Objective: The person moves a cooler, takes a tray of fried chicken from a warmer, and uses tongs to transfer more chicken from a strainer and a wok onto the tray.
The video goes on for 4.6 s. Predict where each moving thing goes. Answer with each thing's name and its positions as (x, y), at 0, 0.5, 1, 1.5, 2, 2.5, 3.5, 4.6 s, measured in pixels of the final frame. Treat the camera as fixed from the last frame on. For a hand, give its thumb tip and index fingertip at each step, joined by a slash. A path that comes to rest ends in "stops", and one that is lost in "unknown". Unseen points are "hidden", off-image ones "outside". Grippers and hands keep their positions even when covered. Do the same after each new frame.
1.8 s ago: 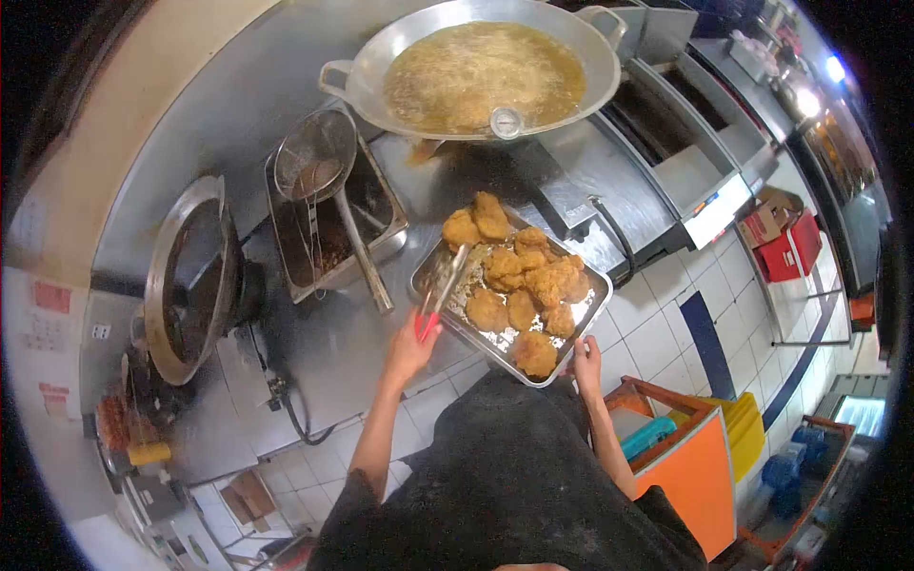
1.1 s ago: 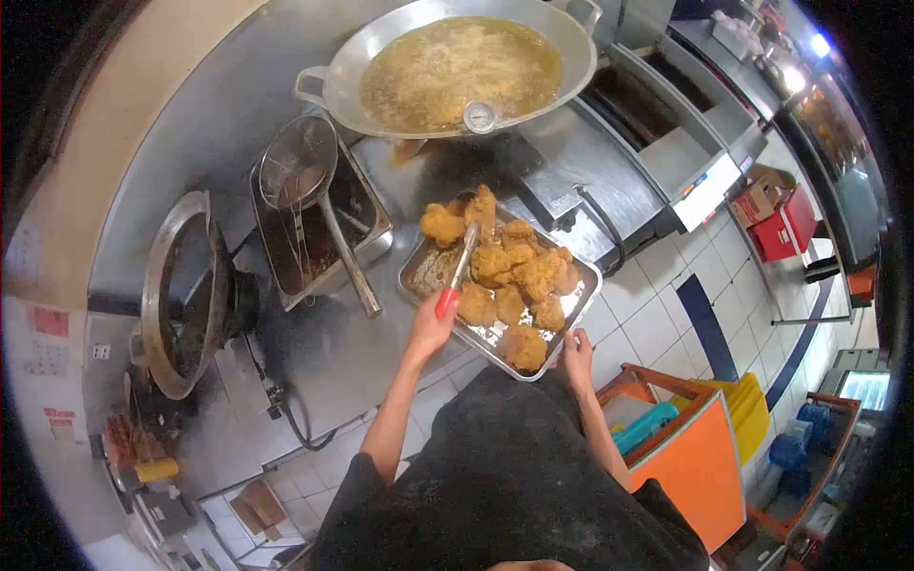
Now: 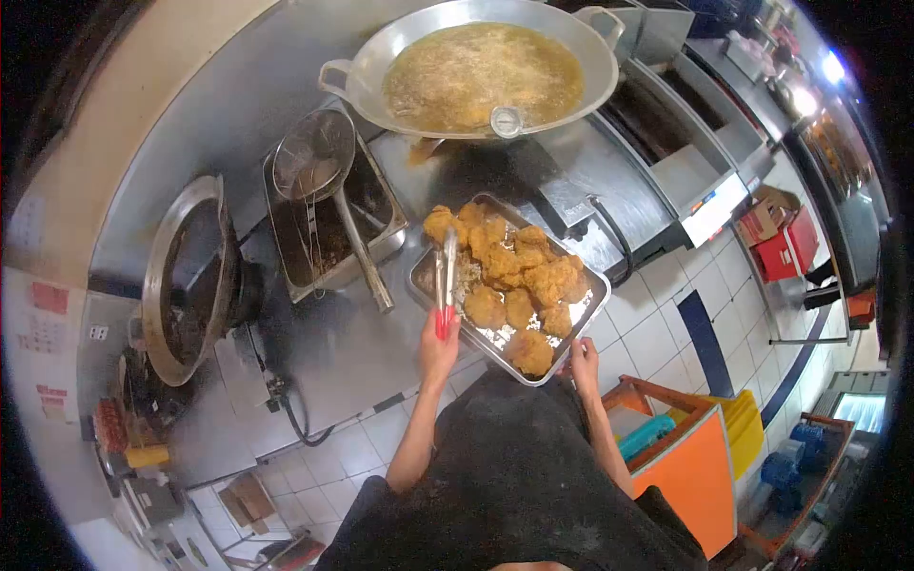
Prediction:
red-handled metal tongs: (446, 283) (453, 269) (455, 275) (448, 276) (466, 279) (459, 310) (465, 236) (459, 309)
rectangular metal chicken tray: (510, 290) (515, 291) (517, 292) (513, 291) (512, 292) (513, 292) (522, 293) (531, 290)
left hand: (456, 312)/(446, 304) (457, 310)/(436, 290) (450, 312)/(424, 285) (450, 304)/(434, 285) (466, 309)/(448, 291) (454, 342)/(433, 311) (446, 253)/(443, 231) (453, 340)/(440, 323)

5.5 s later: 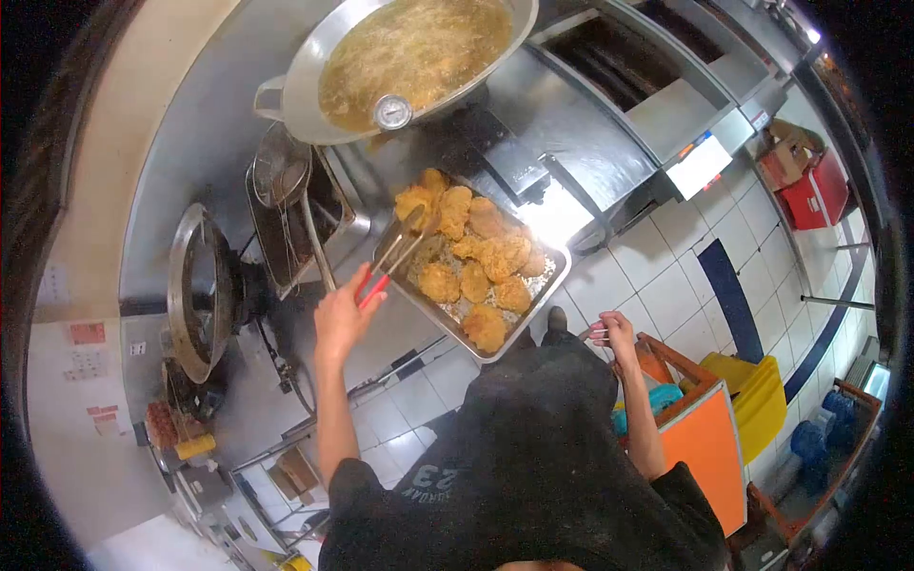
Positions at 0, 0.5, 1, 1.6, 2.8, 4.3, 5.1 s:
red-handled metal tongs: (396, 257) (380, 254) (408, 236) (413, 247) (451, 290) (424, 279) (422, 316)
large fried chicken piece: (504, 254) (504, 254) (504, 254) (504, 254) (504, 254) (487, 243) (489, 239)
left hand: (382, 291)/(363, 261) (383, 284)/(362, 261) (390, 273)/(376, 241) (410, 249)/(415, 207) (452, 315)/(430, 292) (406, 318)/(390, 283) (421, 347)/(406, 338)
right hand: (607, 311)/(600, 311) (606, 305)/(600, 305) (608, 297)/(602, 296) (593, 299)/(586, 300) (550, 285)/(543, 292) (549, 285)/(544, 293) (543, 292)/(536, 300)

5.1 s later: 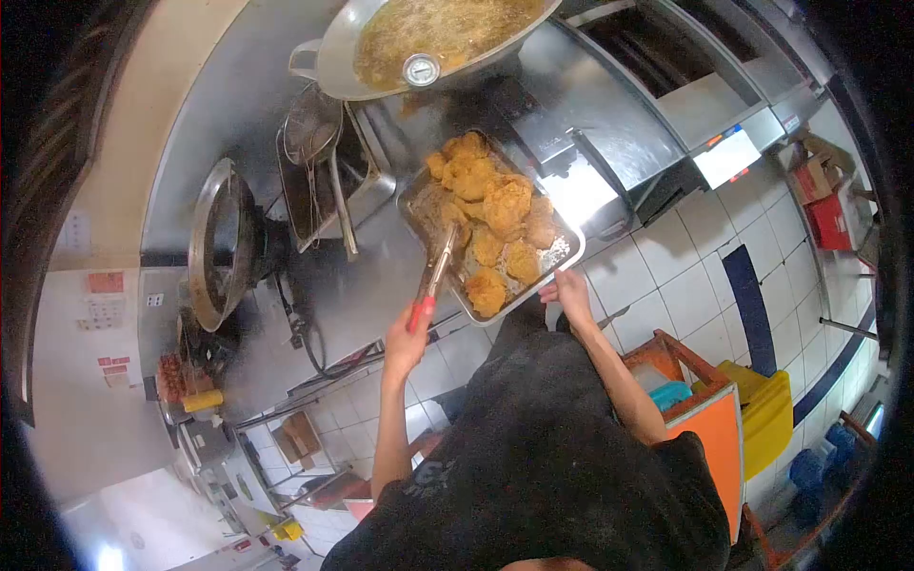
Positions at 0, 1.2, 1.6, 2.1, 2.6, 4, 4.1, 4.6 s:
red-handled metal tongs: (434, 276) (480, 259) (442, 280) (462, 271) (444, 290) (460, 285) (446, 285) (502, 258)
round fried chicken piece: (454, 228) (473, 208) (473, 208) (473, 208) hidden hidden hidden hidden
small oval fried chicken piece: (487, 246) (487, 246) (487, 246) (488, 240) (469, 245) (474, 214) stops
left hand: (429, 305)/(417, 297) (452, 296)/(445, 271) (422, 305)/(413, 288) (437, 300)/(440, 290) (417, 333)/(421, 318) (425, 312)/(428, 297) (413, 318)/(415, 300) (472, 285)/(476, 242)

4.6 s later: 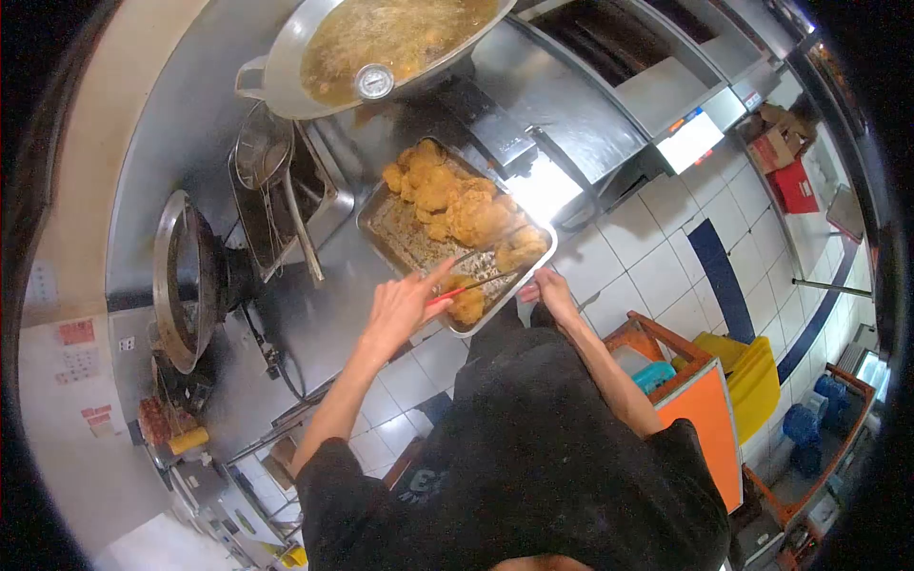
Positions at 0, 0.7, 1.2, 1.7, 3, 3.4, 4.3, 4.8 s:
red-handled metal tongs: (476, 271) (418, 307) (447, 304) (399, 248) (378, 274) (281, 293) (294, 287) (301, 285)
rectangular metal chicken tray: (457, 237) (462, 233) (459, 230) (454, 233) (396, 246) (385, 249) (430, 224) (430, 224)
round fried chicken piece: (464, 301) (472, 295) (481, 276) (422, 203) hidden hidden hidden hidden
left hand: (448, 302)/(447, 258) (396, 330)/(390, 308) (419, 333)/(419, 317) (379, 293)/(386, 287) (366, 339)/(342, 325) (266, 345)/(262, 338) (259, 310)/(248, 311) (275, 215)/(279, 221)
right hand: (539, 264)/(528, 274) (537, 265)/(527, 276) (537, 265)/(526, 274) (536, 267)/(526, 274) (462, 326)/(458, 329) (378, 304)/(380, 306) (294, 254)/(307, 255) (287, 268)/(296, 277)

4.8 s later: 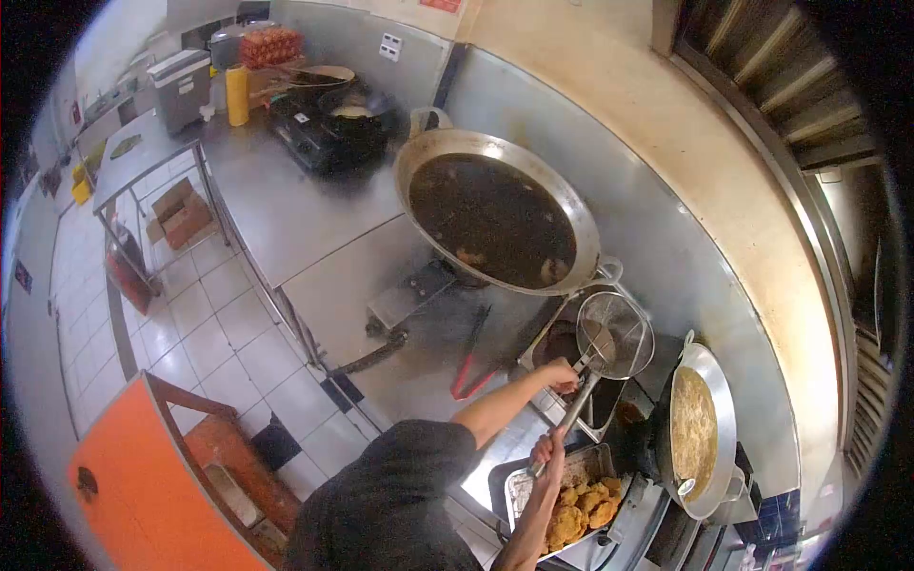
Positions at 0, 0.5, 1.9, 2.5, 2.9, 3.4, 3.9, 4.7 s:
large long-handled wire strainer: (607, 351) (611, 353) (614, 367) (725, 372) (745, 471) (720, 482) (719, 497) (702, 470)
small fine-mesh skimmer: (596, 347) (596, 345) (574, 352) (570, 367) (605, 346) (704, 377) (665, 403) (701, 410)
left hand: (579, 374)/(573, 376) (567, 381)/(560, 403) (549, 396)/(536, 417) (532, 412)/(517, 430) (566, 406)/(548, 415) (709, 394)/(707, 388) (688, 424)/(690, 410) (717, 425)/(717, 422)
right hand: (564, 425)/(554, 433) (535, 451)/(529, 462) (538, 489)/(543, 496) (633, 526)/(620, 530) (694, 546)/(681, 555) (711, 551)/(724, 548) (741, 550)/(729, 564) (707, 531)/(697, 544)

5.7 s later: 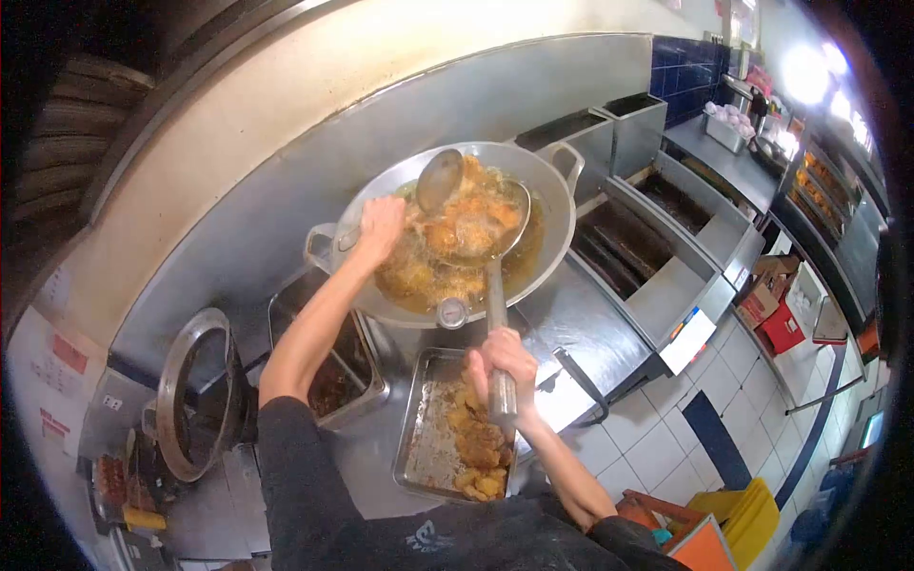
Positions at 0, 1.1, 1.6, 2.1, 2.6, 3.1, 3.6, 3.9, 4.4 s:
large long-handled wire strainer: (481, 228) (481, 234) (477, 253) (474, 237) (476, 246) (493, 240) (466, 235) (469, 241) (496, 258)
small fine-mesh skimmer: (438, 181) (429, 166) (399, 198) (458, 176) (445, 166) (465, 192) (440, 178) (360, 208) (387, 262)
left hand: (393, 209)/(392, 211) (366, 192)/(368, 183) (374, 224)/(372, 225) (401, 207)/(404, 198) (385, 183)/(388, 183) (439, 192)/(439, 186) (396, 204)/(395, 205) (336, 227)/(337, 228) (369, 290)/(361, 281)
right hand: (481, 345)/(495, 364) (505, 344)/(518, 363) (531, 315)/(550, 346) (501, 324)/(515, 355) (495, 336)/(506, 356) (474, 358)/(490, 373) (499, 332)/(508, 348) (556, 310)/(560, 328) (609, 300)/(619, 309)

